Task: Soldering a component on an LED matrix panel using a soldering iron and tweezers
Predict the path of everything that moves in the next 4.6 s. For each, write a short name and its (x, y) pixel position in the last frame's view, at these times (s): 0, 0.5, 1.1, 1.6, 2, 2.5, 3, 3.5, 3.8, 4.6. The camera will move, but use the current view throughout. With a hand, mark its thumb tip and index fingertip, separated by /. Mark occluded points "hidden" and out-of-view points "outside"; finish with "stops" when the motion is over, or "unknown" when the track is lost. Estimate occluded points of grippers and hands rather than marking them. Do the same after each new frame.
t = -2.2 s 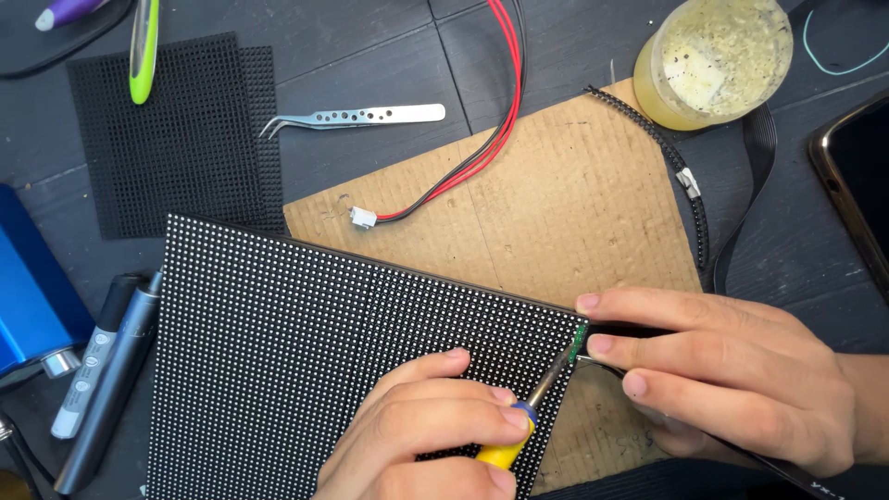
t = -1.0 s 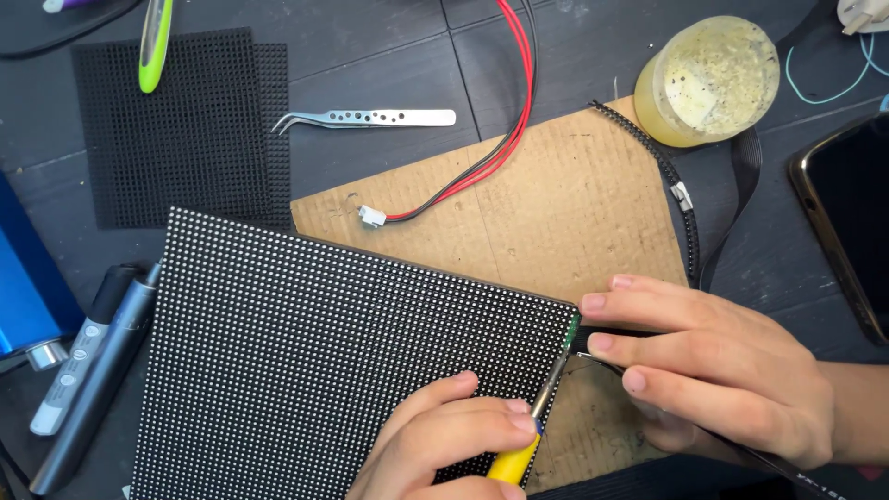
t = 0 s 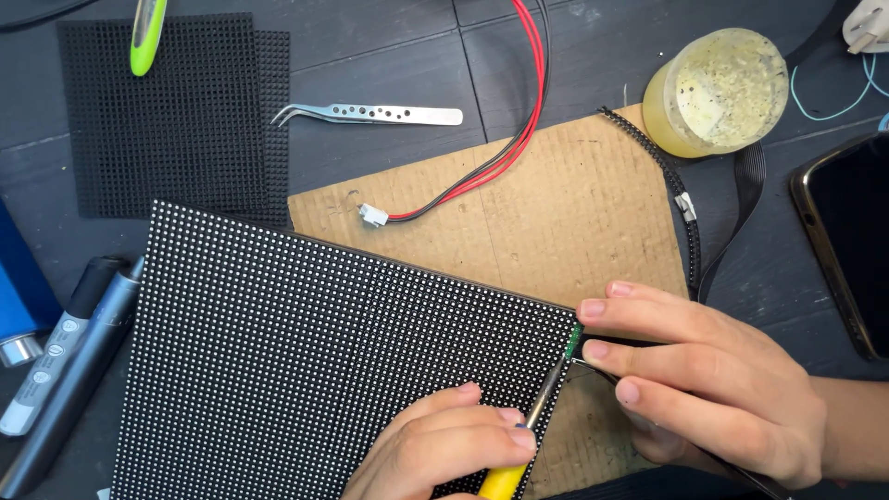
yellow-handled soldering iron: (521, 437) (526, 417) (518, 439) (512, 439) (508, 438) (506, 435) (506, 432) (508, 430) (509, 431) (515, 434)
black tweezers: (694, 442) (687, 440) (683, 437) (677, 436) (675, 436) stops
left hand: (480, 499)/(523, 442) (477, 490)/(515, 423) (480, 486)/(526, 456) (475, 483)/(522, 455) (477, 483)/(519, 454) (483, 476)/(518, 449) (484, 471)/(524, 444) (486, 467)/(526, 443) (485, 465)/(527, 446) (494, 461)/(530, 446)
right hand: (643, 432)/(628, 389) (633, 432)/(622, 384) (630, 430)/(619, 382) (625, 427)/(617, 381) (624, 427)/(613, 381) stops

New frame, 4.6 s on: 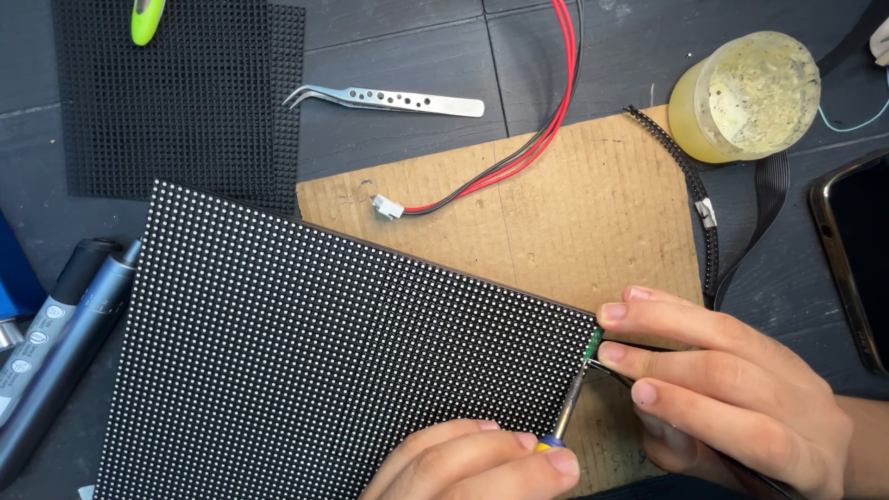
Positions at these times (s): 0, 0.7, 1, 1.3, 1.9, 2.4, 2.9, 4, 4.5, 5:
left hand: (531, 473)/(566, 457) (530, 472)/(566, 452) (532, 473)/(568, 449) (534, 473)/(565, 450) (532, 476)/(568, 450) (533, 475)/(565, 449) (532, 473)/(565, 460) (552, 476)/(566, 474) (555, 490)/(571, 473) (556, 492)/(575, 473)

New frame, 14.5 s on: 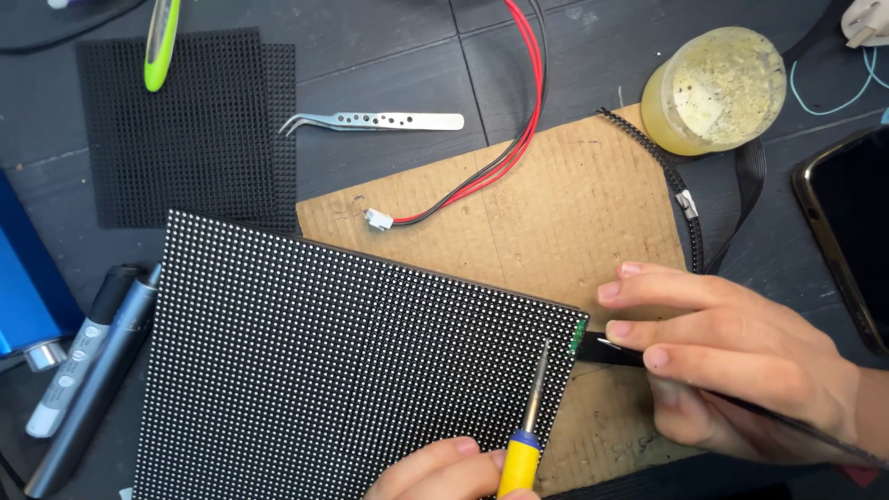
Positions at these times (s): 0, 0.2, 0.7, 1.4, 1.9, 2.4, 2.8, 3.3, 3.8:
black tweezers: (736, 403) (751, 408) (756, 418) (766, 418) (757, 414) (756, 412) (708, 190) (710, 199) (710, 199)
narrow black LED strip with silver clip: (681, 190) (681, 190) (681, 190) (681, 190) (681, 190) (681, 190) (691, 155) (675, 152) (675, 152)
left hand: (525, 482)/(525, 485) (514, 489)/(520, 476) (517, 488)/(531, 477) (525, 486)/(538, 481) (536, 485)/(547, 488) (541, 492)/(551, 488) (538, 492)/(550, 489) (534, 488)/(540, 491) (521, 488)/(517, 481)
right hand: (659, 397)/(657, 359) (666, 404)/(665, 360) (664, 393)/(668, 369) (671, 390)/(667, 373) (661, 383)/(660, 370) (669, 388)/(662, 359) (693, 342)/(640, 310) (658, 353)/(626, 312) (624, 400)/(593, 373)

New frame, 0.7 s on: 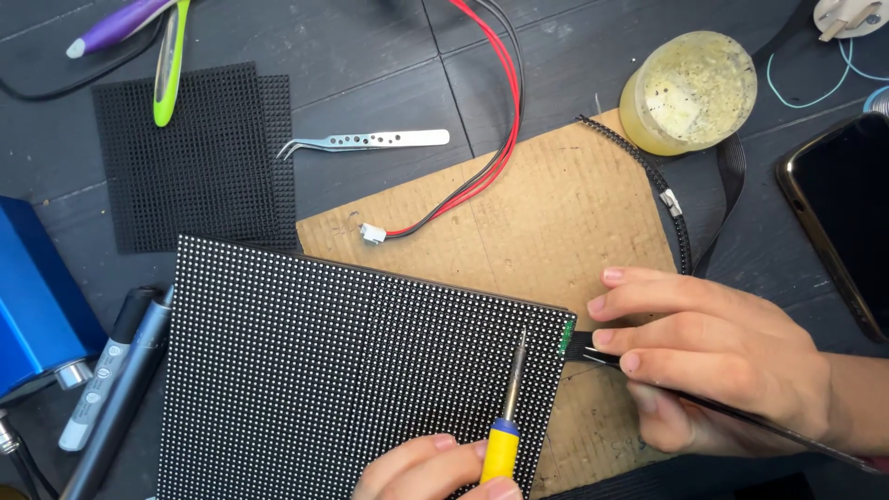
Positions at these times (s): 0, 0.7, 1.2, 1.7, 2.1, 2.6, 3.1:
yellow-handled soldering iron: (506, 428) (509, 426) (518, 432) (518, 435) (519, 433) (517, 438) (522, 446)
black tweezers: (715, 404) (723, 404) (717, 400) (715, 399) (662, 188) (667, 196) (667, 196)
narrow black LED strip with silver clip: (664, 189) (664, 189) (664, 189) (664, 189) (656, 154) (635, 153) (635, 153)
left hand: (501, 482)/(514, 471) (506, 479)/(517, 474) (517, 478)/(528, 481) (521, 485)/(531, 481) (517, 484)/(528, 481) (517, 482)/(522, 484) (507, 483)/(503, 477)
right hand: (633, 384)/(633, 361) (638, 381)/(633, 366) (629, 375)/(627, 362) (636, 379)/(629, 352) (654, 334)/(608, 306) (628, 346)/(596, 309) (598, 394)/(567, 368)

